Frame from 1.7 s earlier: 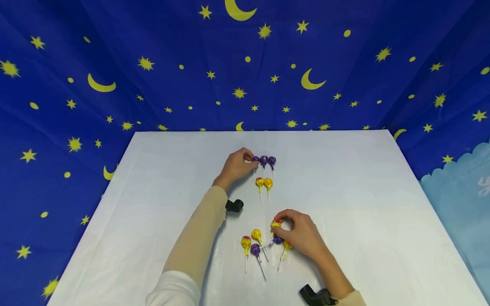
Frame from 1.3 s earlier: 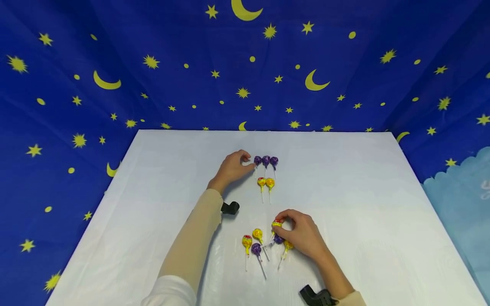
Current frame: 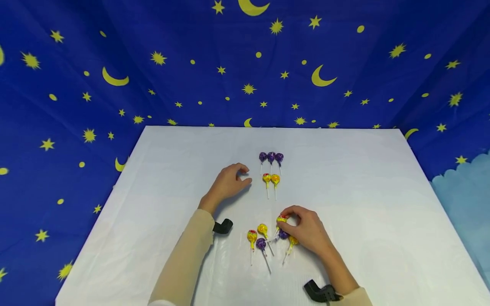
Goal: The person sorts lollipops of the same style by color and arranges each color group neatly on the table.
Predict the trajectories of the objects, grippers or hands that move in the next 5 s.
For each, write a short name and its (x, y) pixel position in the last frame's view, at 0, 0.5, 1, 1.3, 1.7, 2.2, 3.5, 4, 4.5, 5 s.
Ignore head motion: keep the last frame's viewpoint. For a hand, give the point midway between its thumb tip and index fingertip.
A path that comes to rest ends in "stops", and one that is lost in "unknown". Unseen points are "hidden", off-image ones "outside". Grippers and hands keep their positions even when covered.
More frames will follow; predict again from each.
yellow lollipop: (281, 222) (281, 222) (281, 222) (281, 222) (281, 221) (281, 222) (287, 194) (285, 182) (283, 179) (283, 179)
left hand: (248, 176) (253, 184) (257, 198) (260, 209) (261, 219) (263, 228) stops
right hand: (278, 221) (278, 221) (278, 220) (278, 220) (278, 220) (278, 220) (285, 192) (284, 181) (282, 178) (281, 177)

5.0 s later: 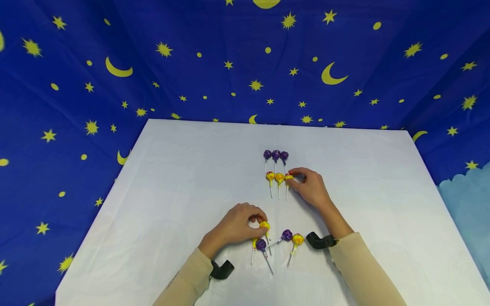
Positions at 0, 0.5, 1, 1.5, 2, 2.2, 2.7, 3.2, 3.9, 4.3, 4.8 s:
yellow lollipop: (265, 226) (265, 226) (265, 226) (265, 226) (265, 227) (265, 226) (266, 226) (266, 226) (266, 226) (266, 223) (264, 209)
left hand: (265, 227) (265, 227) (265, 227) (265, 227) (265, 227) (265, 227) (265, 227) (265, 227) (266, 226) (265, 223) (263, 208)
right hand: (287, 176) (287, 175) (293, 176) (292, 184) (290, 195) (288, 201) (287, 219) (284, 230) (283, 235) stops

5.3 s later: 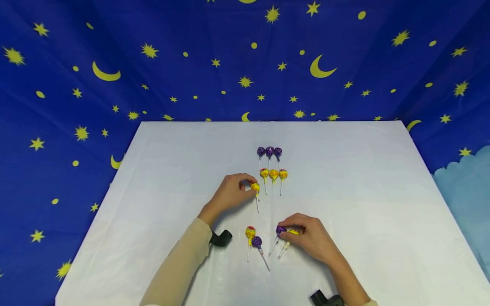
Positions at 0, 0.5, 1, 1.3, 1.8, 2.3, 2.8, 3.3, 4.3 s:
yellow lollipop: (256, 189) (254, 179) (255, 174) stops
left hand: (255, 188) (254, 178) (255, 173) (255, 171) (255, 171) (252, 172) (248, 184) (252, 213) (251, 232)

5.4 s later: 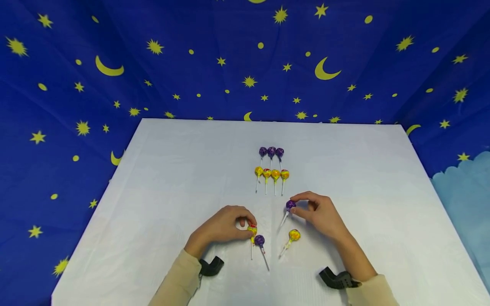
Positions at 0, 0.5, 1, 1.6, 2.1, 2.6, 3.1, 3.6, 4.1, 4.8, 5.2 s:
purple lollipop: (290, 206) (294, 191) (296, 182) (297, 173) (297, 169) (296, 164) (295, 156) (292, 153) (288, 153) stops
right hand: (290, 206) (294, 191) (297, 181) (297, 173) (297, 168) (297, 163) (296, 155) (293, 152) (289, 152) (287, 151) (289, 148)

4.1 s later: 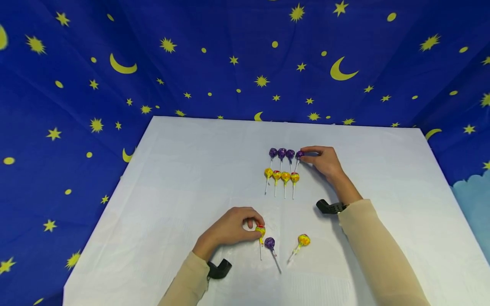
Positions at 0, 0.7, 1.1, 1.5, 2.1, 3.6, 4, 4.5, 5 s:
right hand: (300, 154) (299, 152) (300, 150) (301, 149) (305, 163) (303, 220) (299, 237) (302, 241) (303, 241)

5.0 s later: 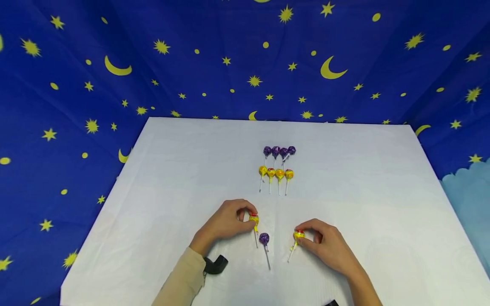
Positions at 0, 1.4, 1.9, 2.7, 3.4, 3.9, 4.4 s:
yellow lollipop: (254, 220) (251, 181) (251, 174) (256, 171) stops
left hand: (255, 220) (251, 179) (251, 172) (255, 169) (252, 167) (249, 171) (248, 180)

